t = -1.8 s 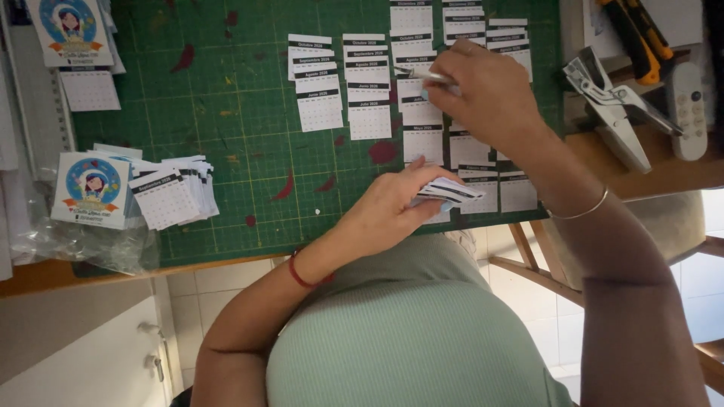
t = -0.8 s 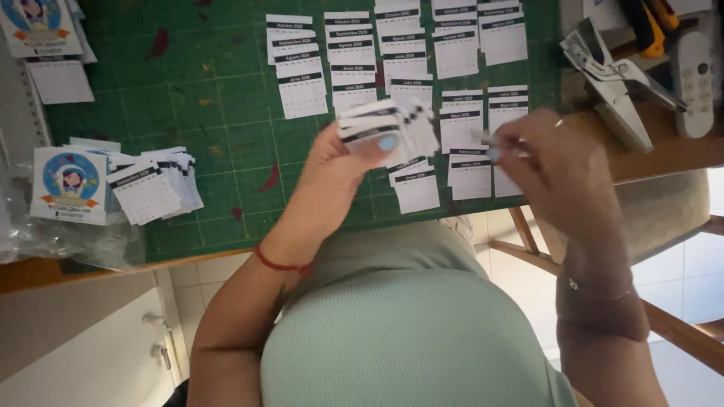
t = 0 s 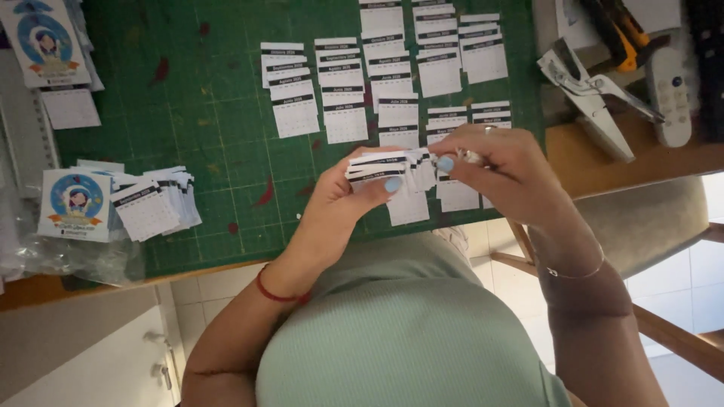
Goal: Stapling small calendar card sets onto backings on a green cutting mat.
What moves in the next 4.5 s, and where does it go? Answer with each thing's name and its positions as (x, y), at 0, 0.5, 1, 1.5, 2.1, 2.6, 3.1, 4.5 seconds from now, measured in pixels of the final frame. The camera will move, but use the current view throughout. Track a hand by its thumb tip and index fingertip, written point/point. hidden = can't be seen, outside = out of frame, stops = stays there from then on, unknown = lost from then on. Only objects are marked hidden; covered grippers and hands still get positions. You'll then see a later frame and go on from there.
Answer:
silver craft knife: (466, 156) (505, 125) (485, 161) (465, 178) (492, 106) outside hidden outside
fanned stack of calendar cards: (389, 171) (378, 171) (402, 197) (402, 209) (390, 203) (343, 180) (339, 185) (344, 96)
small calendar card: hidden (445, 149) (436, 172) (437, 185) (451, 138) (389, 25) (333, 2) (343, 10)
left hand: (399, 186)/(400, 150) (389, 182)/(385, 150) (406, 214)/(418, 187) (399, 221)/(420, 198) (377, 214)/(404, 191) (346, 193)/(355, 166) (339, 195)/(354, 169) (334, 106)/(338, 96)
right hand: (449, 161)/(432, 156) (467, 139)/(458, 140) (449, 171)/(449, 169) (461, 183)/(445, 174) (490, 103)/(483, 106) outside outside outside

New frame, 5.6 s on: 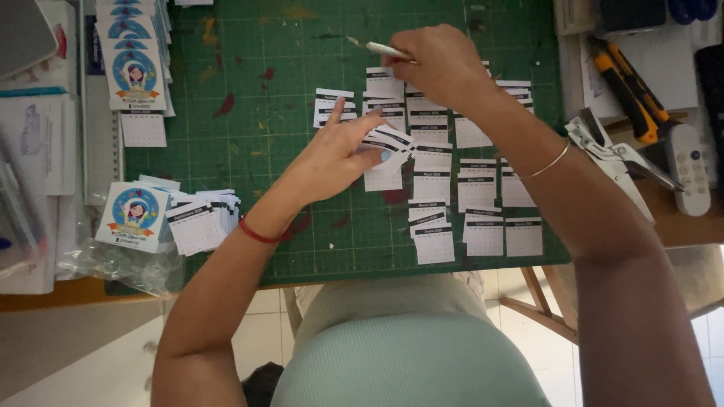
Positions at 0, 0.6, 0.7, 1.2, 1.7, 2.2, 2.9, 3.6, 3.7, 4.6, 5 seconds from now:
silver craft knife: (382, 50) (424, 93) (420, 94) (413, 69) (345, 44) (358, 29) (374, 26) (383, 15) (374, 20) (348, 38) (346, 54)
fanned stack of calendar cards: (388, 142) (386, 146) (381, 147) (313, 92) (298, 79) (312, 92) (311, 95) (299, 92) (304, 91) stops
small calendar card: hidden hidden hidden hidden hidden (345, 61) (347, 65) (374, 50) (368, 55) (358, 75) hidden
left hand: (379, 150)/(390, 142) (377, 156)/(393, 127) (371, 158)/(395, 136) (323, 106)/(324, 79) (301, 89)/(296, 61) (319, 100)/(318, 74) (319, 103)/(316, 76) (300, 101)/(299, 71) (308, 103)/(306, 75) stops
right hand: (392, 64)/(395, 68) (429, 95)/(432, 89) (428, 96)/(434, 97) (414, 74)/(417, 67) (349, 62)/(377, 78) (362, 57)/(365, 67) (371, 50)/(373, 57) (387, 44)/(386, 40) (377, 42)/(378, 47) (353, 60)/(359, 68) (351, 62)/(342, 64)

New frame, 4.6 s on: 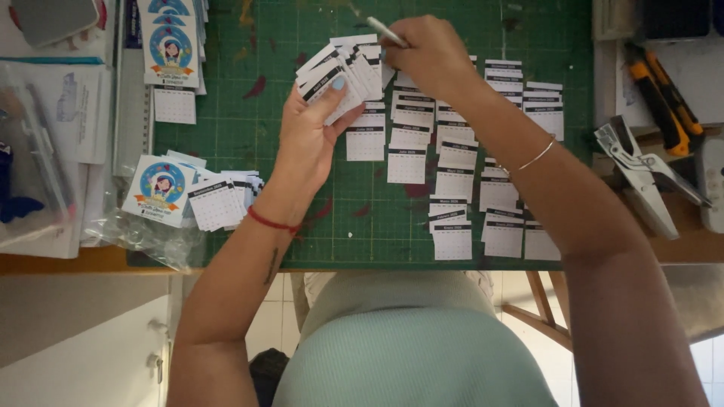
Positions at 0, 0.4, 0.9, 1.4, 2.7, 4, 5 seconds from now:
silver craft knife: (382, 29) (379, 45) (447, 5) (534, 13) (508, 25) (477, 53) hidden
fanned stack of calendar cards: (339, 75) (340, 75) (360, 73) (443, 44) (479, 170) (470, 169) (449, 59)
small calendar card: (388, 68) hidden hidden hidden (371, 72) stops
small calendar card: hidden hidden hidden (477, 17) (470, 49) (457, 73) hidden
left hand: (342, 84)/(335, 66) (342, 84)/(338, 61) (363, 82)/(362, 55) (453, 58)/(450, 20) (475, 175)/(491, 182) (463, 173)/(479, 179) (453, 70)/(466, 47)
right hand: (386, 52)/(390, 60) (383, 53)/(374, 55) (423, 21)/(411, 26) (504, 28)/(526, 27) (498, 48)/(498, 46) (477, 71)/(478, 57) (519, 66)/(521, 75)

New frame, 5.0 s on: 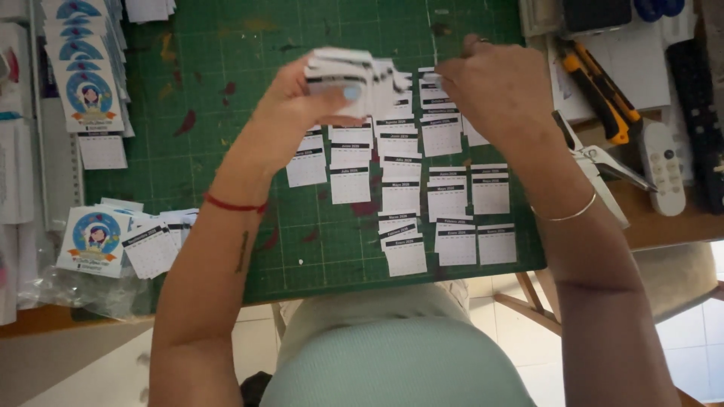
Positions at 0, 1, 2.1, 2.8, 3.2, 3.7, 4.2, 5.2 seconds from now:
silver craft knife: hidden (453, 36) (518, 16) (504, 21) (504, 32) (529, 27) (524, 33) (519, 22)
fanned stack of calendar cards: (353, 83) (377, 85) (507, 182) (497, 177) (495, 175) (494, 172) (495, 175) (490, 176)
small calendar card: hidden (425, 74) (496, 52) (493, 57) (492, 60) (511, 61) (507, 66) (513, 61)
left hand: (357, 94)/(370, 68) (380, 95)/(377, 63) (493, 183)/(522, 178) (487, 179)/(510, 165) (486, 179)/(510, 173) (483, 176)/(504, 151) (484, 178)/(509, 170) (477, 177)/(506, 176)
right hand: (443, 73)/(449, 81) (450, 66)/(448, 68) (525, 43)/(526, 39) (519, 37)/(525, 33) (521, 45)/(529, 44) (547, 50)/(554, 49) (538, 65)/(547, 65) (532, 27)/(535, 30)

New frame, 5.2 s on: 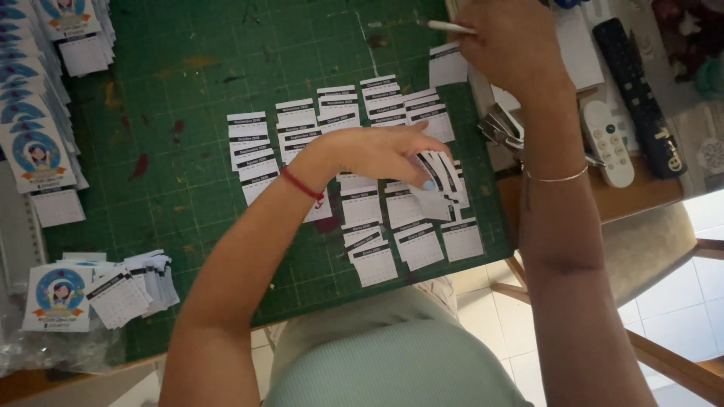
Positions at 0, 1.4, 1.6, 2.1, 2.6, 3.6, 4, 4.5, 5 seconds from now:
silver craft knife: (448, 27) (419, 48) (418, 54) (459, 45) (465, 137) (346, 204) (339, 216) (338, 231) (352, 223)
fanned stack of calendar cards: (439, 179) (442, 176) (440, 176) (440, 178) (279, 222) (252, 263) (253, 273) (268, 285) (245, 297)
small calendar card: (448, 64) (427, 81) (424, 87) stops
small calendar card: hidden hidden hidden hidden hidden (321, 230) (312, 241) (304, 259) (320, 248)
left hand: (425, 182)/(455, 175) (429, 180)/(450, 147) (430, 180)/(453, 156) (426, 180)/(447, 169) (277, 234)/(287, 206) (262, 273)/(251, 238) (263, 287)/(253, 257) (284, 298)/(275, 269) (266, 309)/(249, 275)
right hand: (461, 31)/(464, 33) (439, 57)/(444, 60) (433, 63)/(440, 66) (471, 49)/(488, 59) (476, 149)/(474, 126) (326, 220)/(338, 235) (320, 230)/(334, 239) (321, 249)/(329, 259) (332, 236)/(335, 249)

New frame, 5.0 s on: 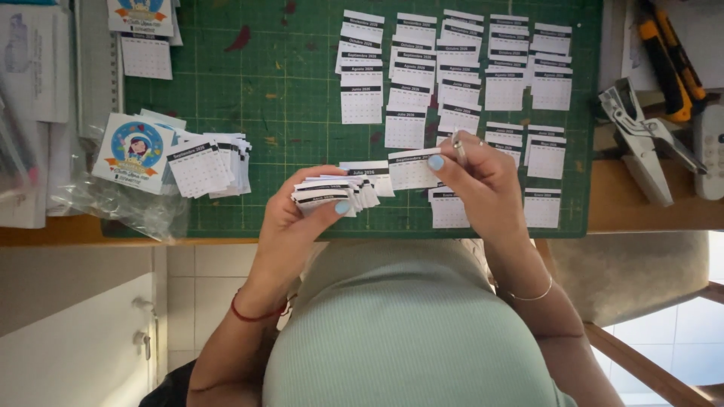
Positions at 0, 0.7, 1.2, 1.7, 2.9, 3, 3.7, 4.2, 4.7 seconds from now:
silver craft knife: (459, 149) (441, 193) (437, 193) (434, 195) (441, 216) (451, 187) (517, 0) outside (506, 1)
fanned stack of calendar cards: (335, 194) (347, 204) (350, 206) (349, 205) (366, 207) (374, 201) (473, 141) stops
small calendar card: (415, 168) (401, 198) (393, 200) (396, 200) (412, 202) (446, 182) (488, 31) (482, 25) (475, 37)
left hand: (352, 211)/(345, 173) (361, 219)/(358, 191) (359, 220)/(360, 193) (357, 219)/(360, 195) (374, 215)/(381, 197) (376, 209)/(383, 190) (459, 144)/(485, 138) (460, 145)/(476, 144) (462, 147)/(477, 146)
right hand: (433, 158)/(430, 173) (421, 192)/(414, 187) (414, 191)/(412, 190) (417, 194)/(416, 193) (447, 201)/(437, 197) (478, 180)/(467, 171) (518, 26)/(520, 31) (512, 17)/(509, 15) (506, 29)/(496, 28)

